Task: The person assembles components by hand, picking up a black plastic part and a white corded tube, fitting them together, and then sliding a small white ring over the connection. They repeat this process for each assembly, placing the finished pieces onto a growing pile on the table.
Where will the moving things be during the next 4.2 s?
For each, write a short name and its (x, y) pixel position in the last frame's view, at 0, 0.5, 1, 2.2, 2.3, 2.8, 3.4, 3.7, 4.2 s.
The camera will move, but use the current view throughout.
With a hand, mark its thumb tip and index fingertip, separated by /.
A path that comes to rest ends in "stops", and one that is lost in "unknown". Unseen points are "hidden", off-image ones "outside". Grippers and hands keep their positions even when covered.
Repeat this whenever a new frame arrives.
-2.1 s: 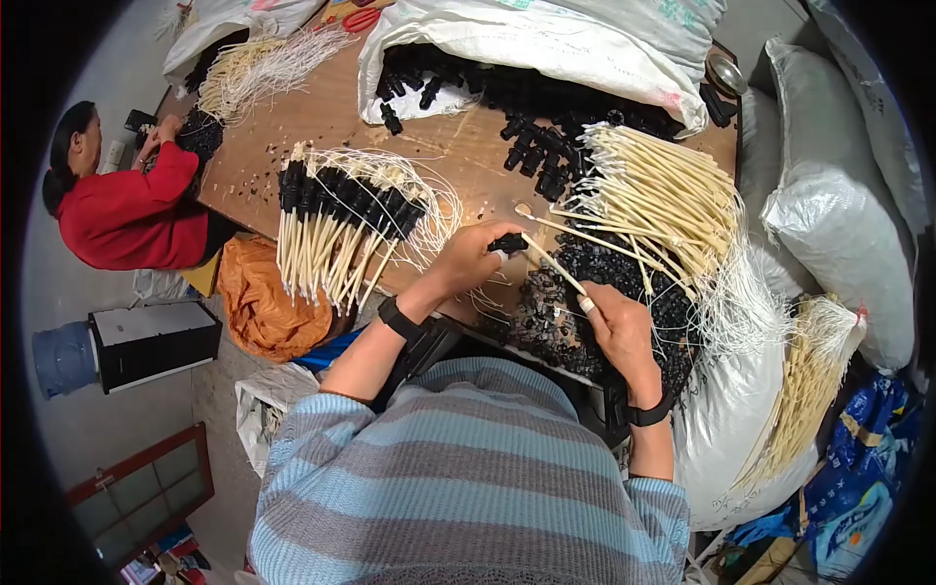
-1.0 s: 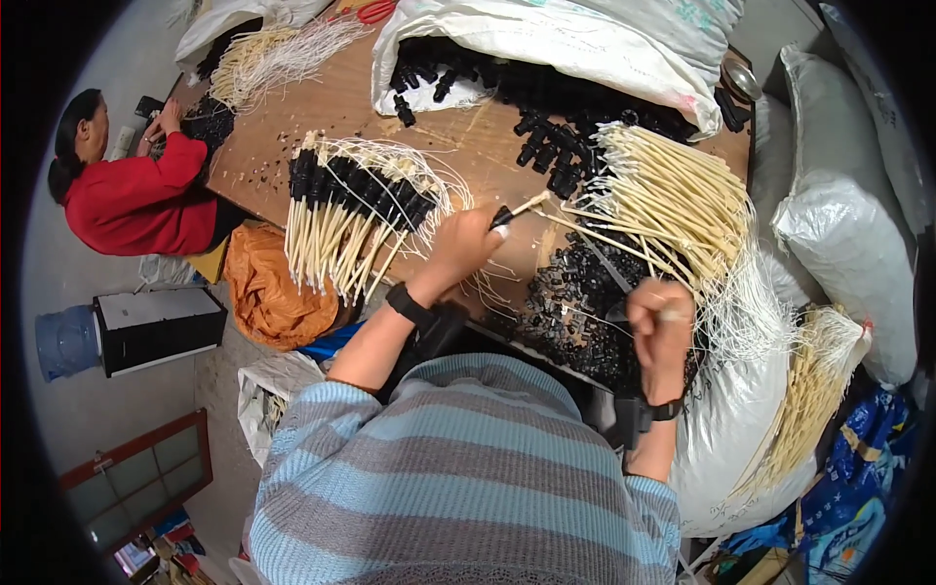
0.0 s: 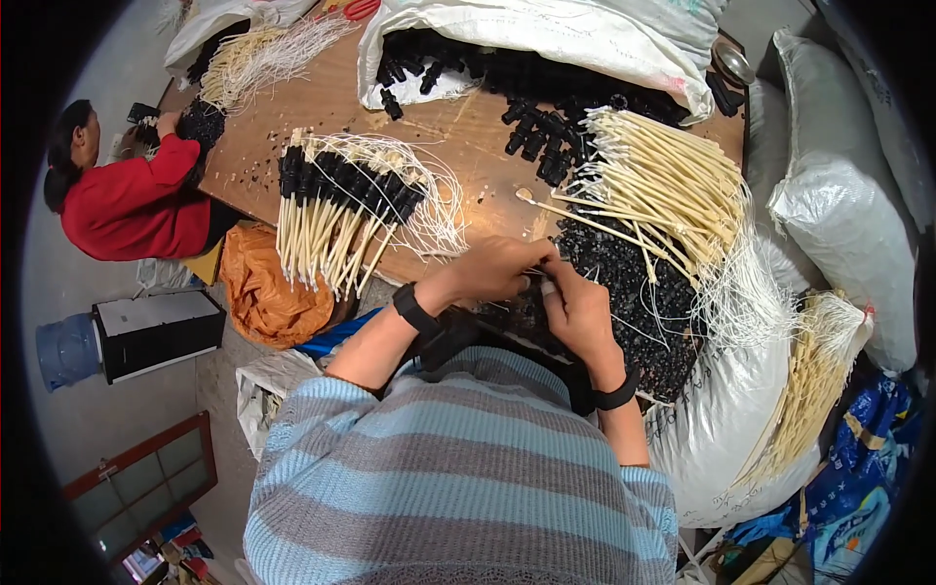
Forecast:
cream corded tube: (542, 261) (535, 282) (529, 301) (598, 273) (599, 274) (449, 255) (473, 252) hidden hidden
black plastic connector: (535, 269) (540, 291) (568, 300) hidden hidden (542, 266) (509, 253) hidden hidden
left hand: (519, 282)/(554, 260) (537, 272)/(547, 270) (519, 243)/(537, 243) (538, 258)/(547, 249) (537, 259)/(547, 250) (532, 275)/(560, 251) (496, 252)/(505, 239) (450, 212)/(451, 185) (505, 169)/(502, 160)
right hand: (547, 280)/(545, 265) (551, 283)/(547, 272) (585, 292)/(583, 284) (559, 261)/(560, 252) (558, 262)/(560, 252) (587, 269)/(578, 256) (546, 266)/(557, 262) (551, 279)/(558, 261) (611, 246)/(614, 239)

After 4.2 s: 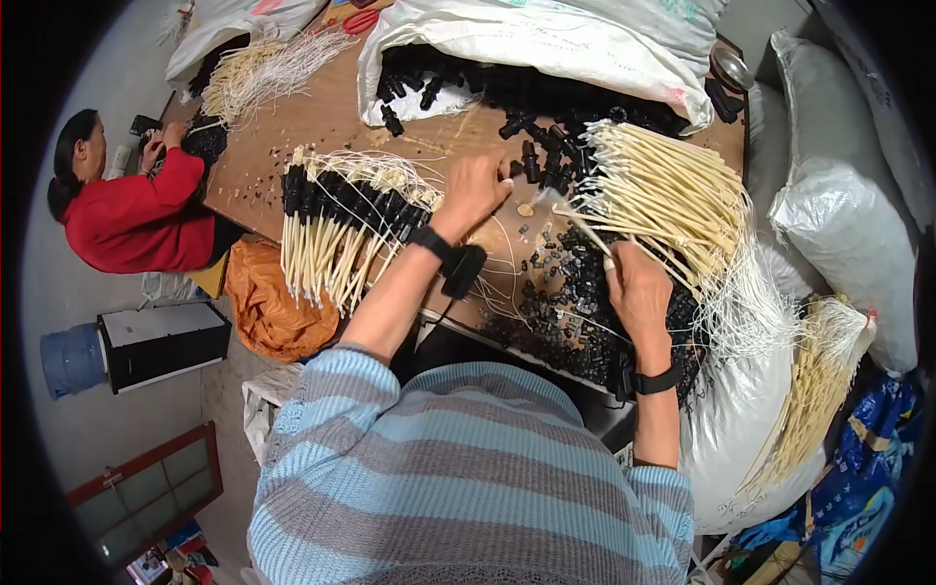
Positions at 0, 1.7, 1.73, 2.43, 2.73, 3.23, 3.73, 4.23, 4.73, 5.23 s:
cream corded tube: (588, 231) (502, 261) (501, 261) (436, 285) (472, 281) (526, 276) (495, 287) (458, 301) (413, 317) (401, 308)
black plastic connector: (513, 168) (532, 260) (532, 263) (526, 295) (524, 309) (559, 282) (556, 273) (554, 281) (552, 289) hidden
left hand: (505, 183)/(501, 174) (509, 266)/(535, 251) (510, 267)/(536, 253) (525, 279)/(532, 278) (520, 295)/(529, 293) (521, 231)/(530, 212) (546, 274)/(561, 252) (527, 264)/(539, 246) (529, 287)/(548, 275) (443, 224)/(441, 192)
right hand: (612, 259)/(615, 251) (559, 280)/(558, 269) (557, 281)/(557, 270) (544, 289)/(540, 275) (535, 301)/(532, 285) (576, 281)/(572, 280) (569, 272)/(570, 263) (558, 282)/(562, 271) (554, 290)/(562, 284) (557, 280)/(566, 264)

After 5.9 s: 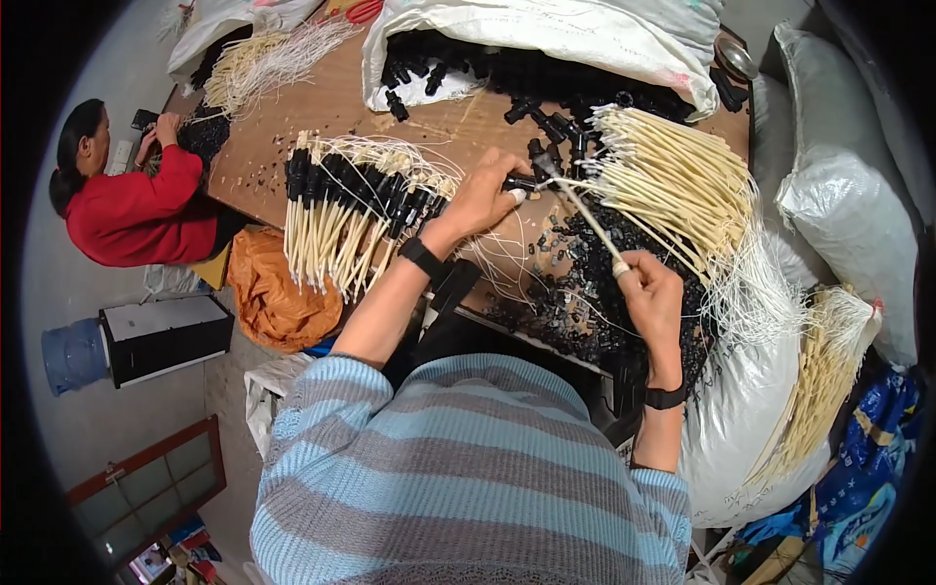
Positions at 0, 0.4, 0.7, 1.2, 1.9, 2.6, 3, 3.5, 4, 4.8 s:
cream corded tube: (591, 221) (600, 214) (558, 247) (530, 212) (516, 256) (501, 300) (519, 286) hidden hidden hidden
black plastic connector: (519, 181) (497, 181) (498, 201) (508, 222) (538, 264) (536, 295) (558, 289) hidden hidden hidden
left hand: (514, 194)/(521, 172) (495, 196)/(506, 171) (500, 205)/(521, 188) (509, 226)/(508, 221) (518, 264)/(547, 248) (529, 269)/(541, 265) (514, 244)/(533, 229) (557, 262)/(589, 236) (545, 257)/(551, 249) (537, 245)/(542, 240)
right hand: (622, 265)/(623, 263) (630, 269)/(626, 263) (596, 294)/(595, 282) (574, 282)/(575, 268) (561, 272)/(559, 261) (546, 290)/(544, 280) (575, 285)/(575, 284) (559, 270)/(553, 270) (563, 268)/(562, 268) (566, 274)/(572, 264)

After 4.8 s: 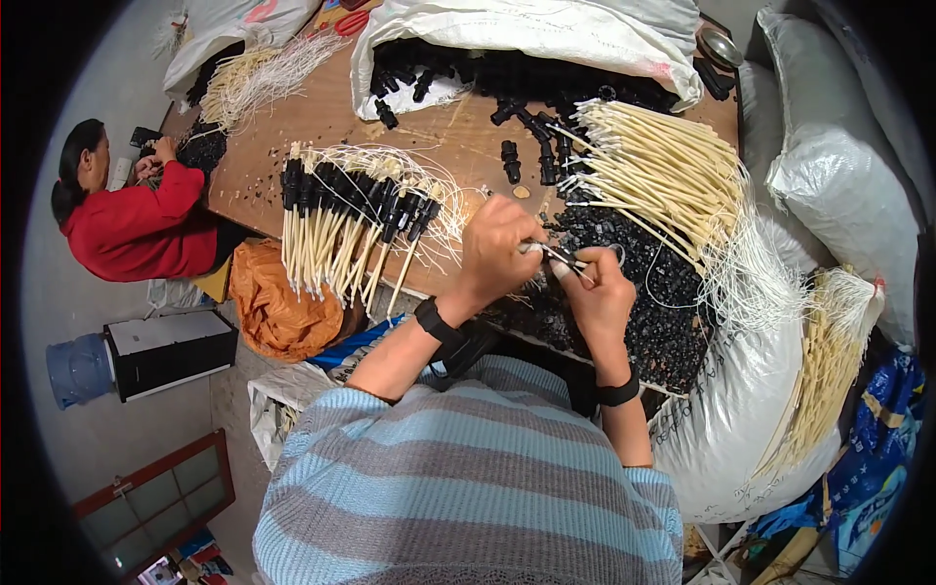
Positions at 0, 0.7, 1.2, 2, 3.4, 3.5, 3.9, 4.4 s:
black plastic connector: hidden (570, 264) hidden hidden (424, 218) stops
cream corded tube: hidden hidden hidden (590, 202) (498, 245) (499, 247) (450, 247) (451, 241)
black plastic connector: (510, 161) (510, 161) (510, 161) (495, 195) (527, 242) (530, 246) (542, 259) (525, 260)
left hand: (528, 241)/(534, 236) (541, 267)/(562, 254) (419, 211)/(408, 170) (490, 210)/(518, 182) (508, 252)/(532, 230) (508, 252)/(534, 233) (519, 266)/(548, 250) (534, 267)/(543, 250)
right hand: (559, 269)/(564, 258) (568, 272)/(578, 267) (527, 287)/(531, 260) (613, 243)/(616, 234) (566, 268)/(564, 255) (569, 267)/(568, 253) (551, 269)/(549, 258) (557, 275)/(552, 253)

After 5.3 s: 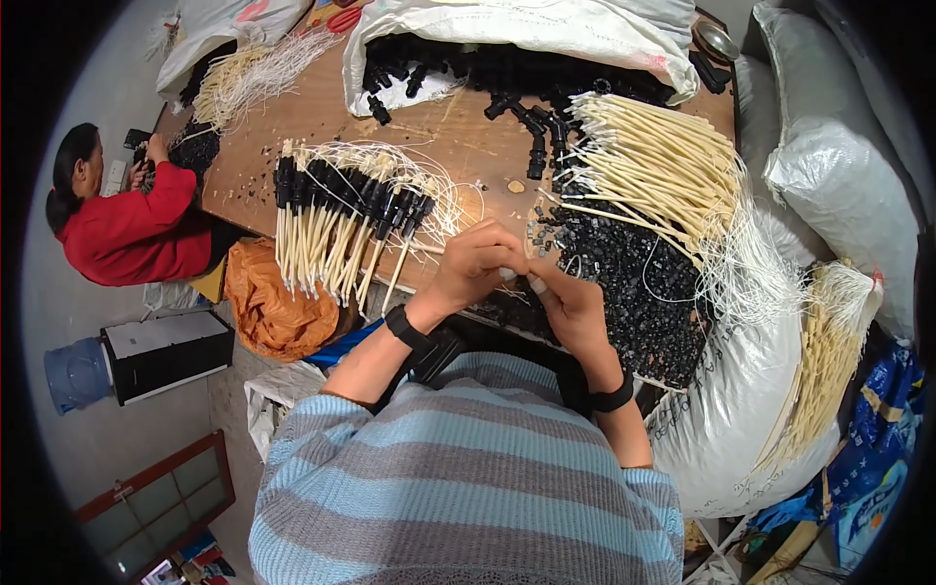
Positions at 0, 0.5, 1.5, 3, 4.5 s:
cream corded tube: (429, 249) (512, 295) (456, 284) (426, 276) hidden
black plastic connector: (538, 274) (547, 284) hidden (539, 254) hidden
black plastic connector: (537, 161) (537, 161) (537, 161) (537, 161) (502, 188)
left hand: (510, 268)/(521, 267) (526, 229)/(542, 219) (556, 262)/(577, 258) (517, 272)/(524, 258) (498, 199)/(514, 176)
right hand: (533, 278)/(531, 261) (558, 276)/(555, 269) (562, 259)/(560, 262) (540, 269)/(540, 255) (621, 234)/(622, 219)

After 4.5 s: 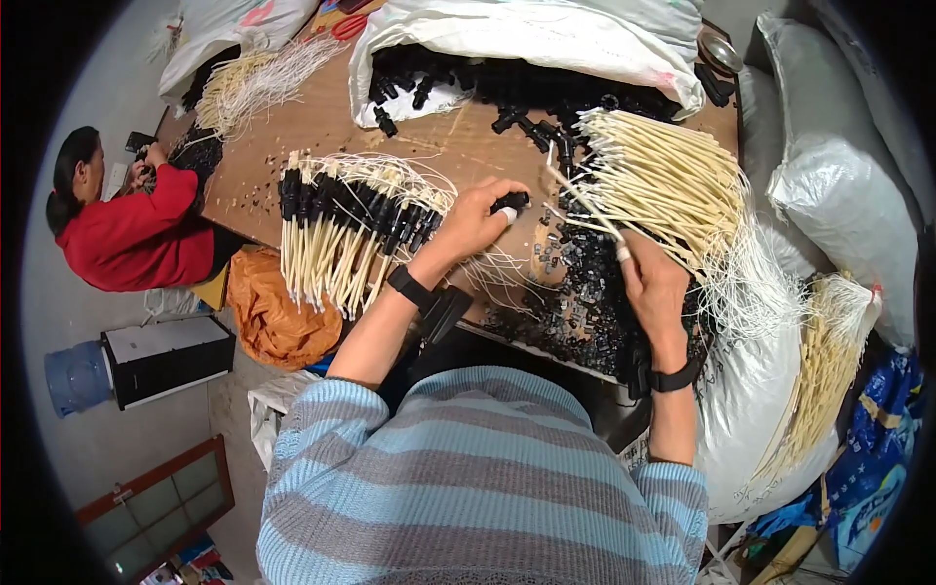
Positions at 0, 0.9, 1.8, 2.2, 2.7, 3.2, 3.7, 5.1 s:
cream corded tube: (589, 206) (563, 257) (549, 250) (574, 222) (557, 248) (586, 271) (615, 296) (578, 273)
black plastic connector: (509, 203) (530, 260) (528, 254) (539, 241) (525, 252) (538, 279) hidden (538, 264)
left hand: (505, 214)/(521, 191) (522, 266)/(536, 255) (530, 263)/(542, 247) (541, 251)/(549, 241) (504, 262)/(530, 242) (525, 287)/(550, 267) (533, 255)/(542, 249) (532, 268)/(554, 251)
right hand: (626, 251)/(627, 236) (599, 272)/(607, 274) (586, 270)/(585, 258) (547, 283)/(547, 262) (572, 274)/(570, 264) (550, 284)/(547, 267) (556, 285)/(551, 274) (578, 300)/(561, 270)

